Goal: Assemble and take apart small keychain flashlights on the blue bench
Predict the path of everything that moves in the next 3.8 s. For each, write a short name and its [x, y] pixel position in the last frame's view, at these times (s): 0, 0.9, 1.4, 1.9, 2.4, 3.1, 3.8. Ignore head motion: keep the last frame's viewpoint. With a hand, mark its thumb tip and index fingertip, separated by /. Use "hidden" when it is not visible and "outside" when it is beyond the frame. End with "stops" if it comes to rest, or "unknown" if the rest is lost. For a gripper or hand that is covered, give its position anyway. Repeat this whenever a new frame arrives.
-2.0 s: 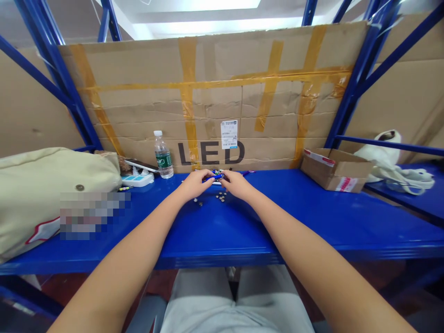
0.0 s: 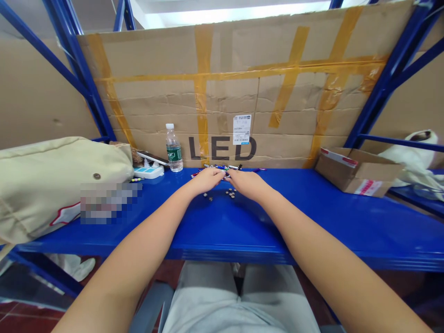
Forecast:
blue keychain flashlight body: [225, 173] [228, 178] [223, 178] [232, 176] [226, 180] [210, 178] [204, 186]
blue flashlight cap with clip: hidden [243, 158] [251, 186] stops
left hand: [225, 173]/[220, 183] [233, 178]/[233, 182] [229, 180]/[229, 179] [234, 183]/[231, 181] [233, 183]/[230, 183] [213, 181]/[214, 180] [198, 177]/[198, 177]
right hand: [227, 179]/[229, 178] [243, 162]/[241, 168] [247, 171]/[252, 181] unknown

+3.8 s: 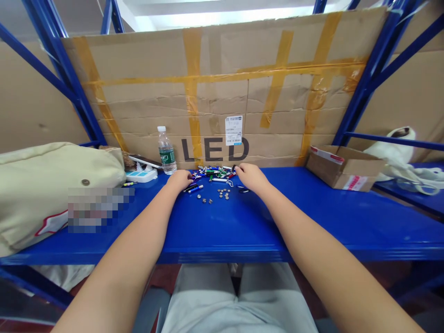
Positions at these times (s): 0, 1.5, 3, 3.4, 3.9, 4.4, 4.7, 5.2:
purple keychain flashlight body: [232, 172] [217, 163] [219, 171] [217, 173] [220, 179] [225, 178] [227, 175] [213, 186]
purple flashlight cap with clip: hidden [229, 165] [224, 172] [224, 170] [248, 182] hidden hidden hidden
left hand: [193, 178]/[193, 178] [211, 167]/[213, 162] [224, 170]/[221, 179] [223, 172]/[224, 177] [225, 181]/[223, 180] [227, 182]/[226, 179] [228, 181]/[224, 178] [223, 178]/[222, 188]
right hand: [236, 166]/[238, 175] [228, 164]/[226, 170] [221, 174]/[220, 180] [223, 171]/[223, 177] [243, 176]/[250, 181] unknown

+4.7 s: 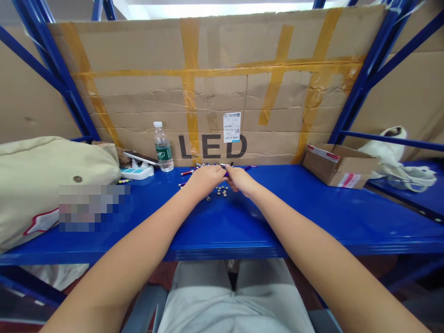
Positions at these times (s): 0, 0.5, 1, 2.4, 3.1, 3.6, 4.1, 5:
purple keychain flashlight body: [225, 173] [210, 183] [208, 181] hidden hidden hidden hidden hidden
green keychain flashlight body: hidden hidden hidden hidden [216, 175] [216, 166] stops
left hand: [226, 178]/[222, 176] [221, 175]/[220, 185] [210, 186]/[212, 184] [205, 179]/[205, 178] [204, 177]/[204, 176] [214, 164]/[210, 163] [217, 170]/[215, 177] [218, 167]/[217, 174]
right hand: [225, 163]/[228, 176] [218, 169]/[217, 180] [218, 176]/[221, 186] [217, 177]/[223, 186] [221, 176]/[226, 184] [224, 170]/[223, 176] [222, 173]/[223, 176] [216, 174]/[220, 178]

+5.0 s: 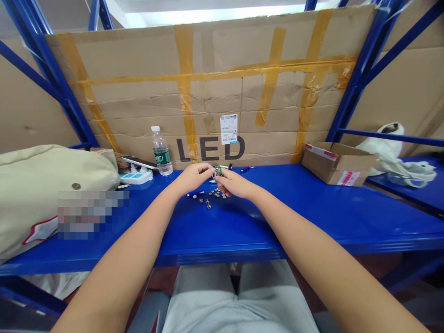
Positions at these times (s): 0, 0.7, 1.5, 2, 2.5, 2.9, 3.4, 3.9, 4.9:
green keychain flashlight body: [215, 171] [216, 169] [215, 177] [218, 172] [221, 180] [213, 179] [220, 178] [211, 182] [214, 176]
green flashlight cap with clip: [219, 171] [221, 168] [220, 168] [220, 168] [235, 159] [252, 201] stops
left hand: [215, 170]/[215, 176] [216, 168]/[218, 170] [217, 170]/[213, 182] [220, 174]/[217, 176] [227, 184]/[226, 183] [218, 181]/[217, 180] [223, 181]/[222, 181] [220, 173]/[218, 188] [225, 175]/[222, 177]
right hand: [214, 176]/[218, 181] [217, 172]/[221, 175] [218, 178]/[222, 186] [222, 169]/[221, 177] [234, 162]/[238, 169] [235, 176]/[243, 184] [221, 169]/[225, 182] [218, 169]/[220, 179] [224, 163]/[227, 176]

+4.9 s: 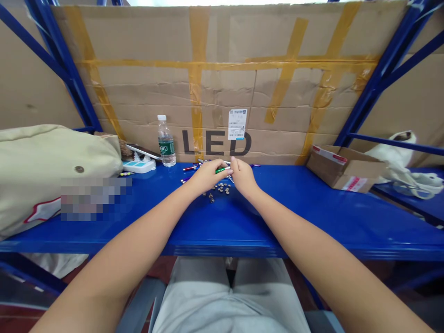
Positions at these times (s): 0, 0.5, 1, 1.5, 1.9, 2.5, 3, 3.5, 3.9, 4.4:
green keychain flashlight body: [221, 170] [220, 170] [211, 176] hidden hidden hidden hidden hidden hidden hidden
left hand: [232, 170]/[229, 172] [227, 170]/[220, 179] [217, 182]/[218, 182] [195, 176]/[193, 176] [195, 175]/[191, 176] [209, 172]/[205, 172] [208, 161]/[209, 161] [213, 155]/[213, 155] [226, 171]/[227, 167] [225, 173]/[227, 172]
right hand: [232, 157]/[234, 170] [225, 164]/[225, 175] [229, 173]/[230, 182] [204, 197]/[214, 203] [210, 178]/[219, 188] [222, 166]/[228, 179] [225, 168]/[226, 162] [224, 170]/[227, 177] [223, 172]/[223, 178] [229, 159]/[230, 162]

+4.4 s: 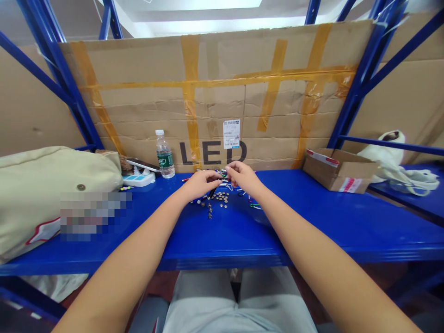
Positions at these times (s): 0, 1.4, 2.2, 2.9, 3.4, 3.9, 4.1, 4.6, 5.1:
black flashlight cap with clip: [225, 172] [223, 173] [222, 173] [222, 177] [221, 175] [222, 172] [233, 167] [249, 187] hidden
left hand: [222, 182]/[224, 181] [220, 176]/[223, 175] [219, 177]/[220, 180] [220, 176]/[217, 185] [221, 175]/[217, 185] [221, 173]/[220, 182] [225, 178]/[227, 184] stops
right hand: [224, 169]/[226, 172] [219, 178]/[218, 172] [221, 176]/[225, 184] [221, 183]/[221, 183] [221, 180]/[221, 185] [221, 173]/[221, 182] [232, 165]/[232, 173] [244, 181]/[254, 189] [225, 167]/[228, 183]

